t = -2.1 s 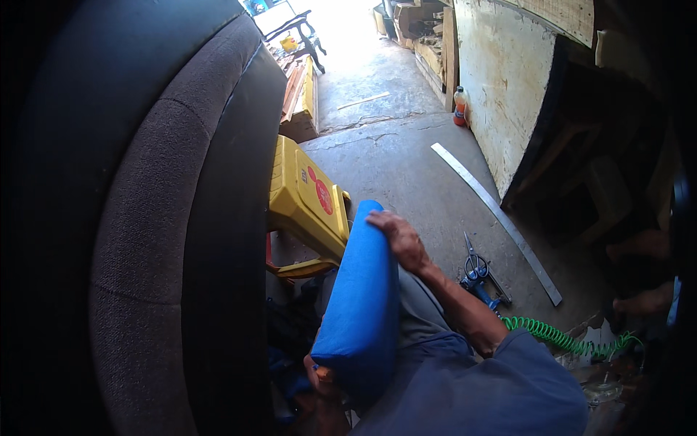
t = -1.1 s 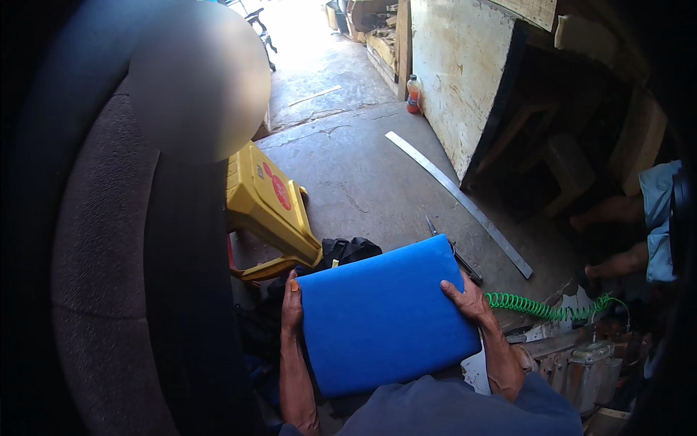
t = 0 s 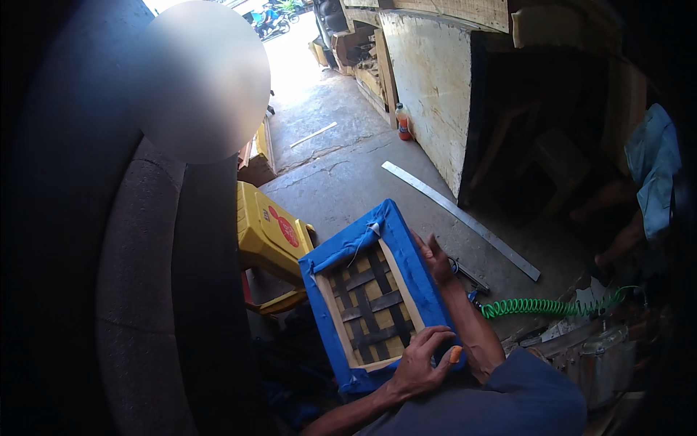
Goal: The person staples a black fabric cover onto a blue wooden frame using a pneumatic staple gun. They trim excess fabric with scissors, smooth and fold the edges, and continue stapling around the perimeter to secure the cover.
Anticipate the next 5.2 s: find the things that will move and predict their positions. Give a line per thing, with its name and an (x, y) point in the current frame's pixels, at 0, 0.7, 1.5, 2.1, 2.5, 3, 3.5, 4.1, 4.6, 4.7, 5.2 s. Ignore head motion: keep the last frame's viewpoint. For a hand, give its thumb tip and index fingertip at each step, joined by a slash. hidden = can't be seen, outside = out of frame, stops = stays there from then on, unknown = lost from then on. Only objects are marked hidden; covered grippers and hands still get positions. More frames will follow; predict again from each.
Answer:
blue upholstered wooden seat frame: (372, 300) (345, 325) (349, 327) (349, 323) stops
blue pneumatic staple gun with green hose: (470, 288) (451, 284) (402, 283) (416, 297) (426, 307) (463, 291) (462, 302) stops
black-handled scissors: (425, 246) (425, 246) (425, 246) (425, 246) (425, 246) (425, 246) (437, 230) (433, 250) (356, 336) (352, 353) (397, 332)
left hand: (448, 354)/(445, 333) (415, 342)/(413, 324) (416, 338)/(410, 332) (405, 330)/(400, 335) (397, 327)/(395, 333) (425, 364)/(413, 340) (419, 339)/(413, 338) (418, 340)/(420, 332) (424, 319)/(424, 315) (425, 318)/(424, 313) (424, 309)/(424, 304)
right hand: (427, 231)/(398, 228) (453, 294)/(458, 277) (417, 293)/(426, 282) (434, 306)/(443, 295) (449, 316)/(454, 308) (470, 304)/(468, 290) (450, 263)/(450, 253) (446, 272)/(449, 274) (460, 362)/(482, 339) (458, 364)/(477, 338) (469, 314)/(470, 295)

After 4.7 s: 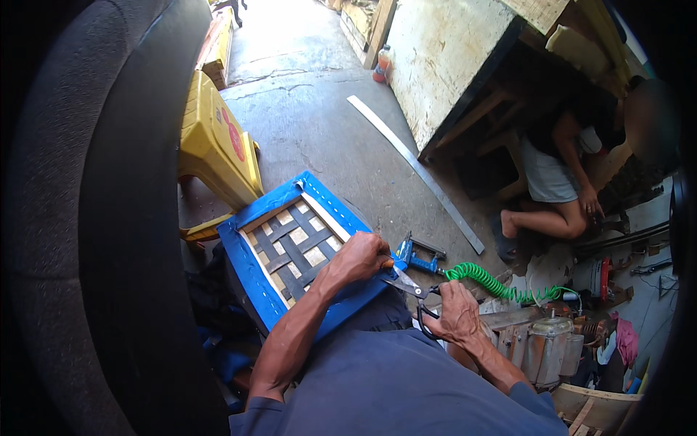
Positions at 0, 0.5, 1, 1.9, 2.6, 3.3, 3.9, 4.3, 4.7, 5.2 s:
blue upholstered wooden seat frame: (302, 251) (305, 246) (312, 253) (330, 236) (332, 234) (331, 233) (331, 225) (333, 221) (339, 225) (338, 216)
black-handled scissors: (420, 294) (416, 270) (299, 297) (230, 393) (388, 289) (419, 229) (328, 298) (304, 314) (309, 315) (282, 318)
blue fabric offcut strip: hidden hidden hidden (374, 283) (272, 198) (262, 273) hidden hidden hidden (320, 273)
left hand: (389, 260)/(387, 256) (389, 251)/(387, 245) (393, 224)/(385, 225) (469, 252)/(459, 253) (271, 216)/(252, 206) (320, 298)/(314, 274) (327, 273)/(323, 267) (330, 265)/(325, 259) (360, 272)/(351, 266) (373, 240)/(365, 239)
right hand: (418, 316)/(441, 292) (434, 265)/(437, 246) (386, 292)/(378, 264) (358, 338)/(369, 316) (387, 276)/(399, 270) (402, 222)/(424, 221) (387, 301)/(394, 261) (386, 312)/(400, 275) (402, 313)/(409, 274) (359, 288)/(355, 265)

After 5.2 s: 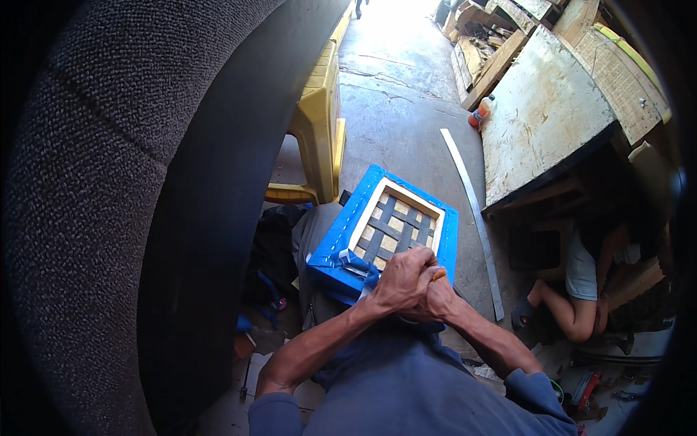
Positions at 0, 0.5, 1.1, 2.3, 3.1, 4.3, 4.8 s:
blue upholstered wooden seat frame: (390, 234) (404, 250) (418, 229) (418, 229) (425, 239) (457, 330) (457, 330)
black-handled scissors: (419, 315) (408, 317) (442, 305) (472, 299) hidden (478, 314) (478, 314)
large black fabric sheet: (274, 245) (274, 245) (274, 245) (274, 245) (282, 248) (466, 143) (516, 49)
pale yellow strip: hidden hidden hidden (345, 222) hidden (511, 97) hidden
blue fabric offcut strip: (368, 279) (355, 293) (355, 293) (355, 293) (355, 293) hidden hidden
blue fabric offcut strip: hidden (411, 295) (456, 290) (238, 236) hidden hidden hidden
left hand: (439, 268)/(431, 265) (481, 274)/(472, 276) (511, 298)/(505, 297) (236, 250)/(224, 250) (272, 264)/(252, 265) (522, 46)/(522, 45) unknown
right hand: (400, 307)/(404, 285) (426, 352)/(434, 321) (441, 343)/(456, 330) (461, 300)/(471, 310) (422, 292)/(434, 254) (573, 159)/(577, 145) unknown

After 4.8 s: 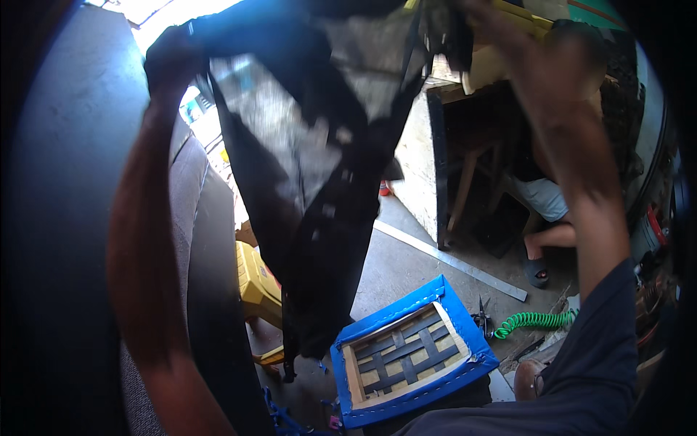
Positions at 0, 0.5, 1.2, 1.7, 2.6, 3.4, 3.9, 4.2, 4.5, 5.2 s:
large black fabric sheet: (321, 153) (357, 134) (396, 366) (399, 353) (391, 375) (379, 373) (377, 372) (379, 371) (378, 360) (342, 316)
left hand: (202, 52)/(201, 43) outside outside/(291, 430) (304, 386)/(305, 384) (276, 361)/(266, 364) (331, 408)/(301, 391) (305, 396)/(287, 387) (316, 395)/(308, 384) (285, 340)/(280, 334) (292, 383)/(291, 372)

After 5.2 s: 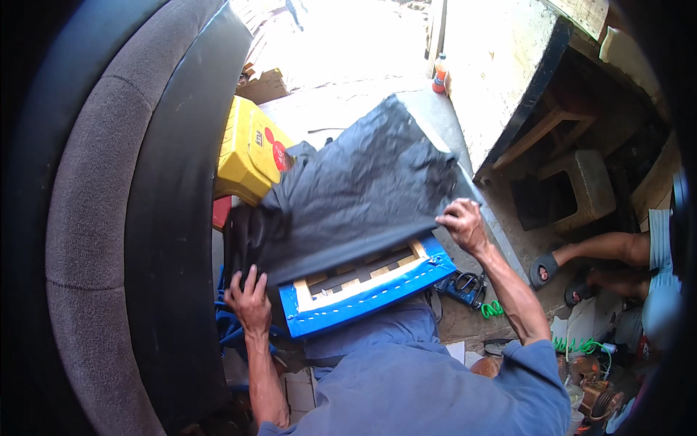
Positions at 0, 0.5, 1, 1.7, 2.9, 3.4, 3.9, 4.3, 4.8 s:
blue pneumatic staple gun with green hose: (462, 288) (462, 288) (455, 284) (465, 279) (475, 242) (474, 240) (471, 243) (488, 241) (448, 241)
black-handled scissors: (466, 283) (466, 283) (466, 283) (466, 283) (466, 283) (494, 222) (504, 222) stops
large black fabric sheet: (348, 202) (349, 240) (360, 224) (354, 237) (356, 235) (355, 233) (354, 232) (350, 232) (346, 237)
left hand: (259, 288)/(261, 276) (274, 336)/(275, 325) (374, 313)/(376, 276) (406, 311)/(422, 282) (407, 307)/(421, 278) unknown
right hand: (447, 224)/(440, 220) (464, 255)/(456, 243) (453, 288)/(455, 275) (462, 293)/(469, 280) (485, 259)/(494, 249) (483, 253)/(488, 237) (476, 258)/(485, 241) (481, 264)/(482, 272) (458, 265)/(468, 265)

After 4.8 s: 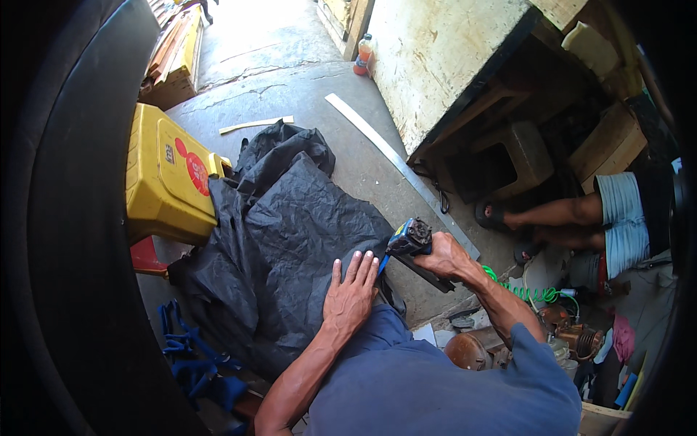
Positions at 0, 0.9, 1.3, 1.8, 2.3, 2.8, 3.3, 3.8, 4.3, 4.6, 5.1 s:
blue upholstered wooden seat frame: (382, 264) (382, 264) (382, 264) (382, 264) (382, 264) (382, 264) (382, 264) (382, 264) (382, 264) (382, 264) (326, 337)
blue pneumatic staple gun with green hose: (414, 242) (406, 257) (409, 252) (410, 246) (401, 262) (394, 276) (385, 290) (388, 284) (380, 299) (376, 311) (428, 275)
large black fabric sheet: (285, 251) (285, 251) (284, 252) (282, 254) (282, 257) (282, 258) (282, 256) (283, 255) (281, 260) stops
left hand: (374, 290)/(375, 259) (361, 318)/(358, 279) unknown
right hand: (417, 258)/(425, 255) (411, 273)/(420, 269) (415, 272)/(420, 267) (415, 265)/(424, 262) (409, 280)/(419, 277) (400, 299)/(413, 293) (391, 310)/(403, 303) (398, 304)/(402, 296) (392, 319)/(392, 310) (382, 329)/(383, 318) (426, 288)/(430, 279)

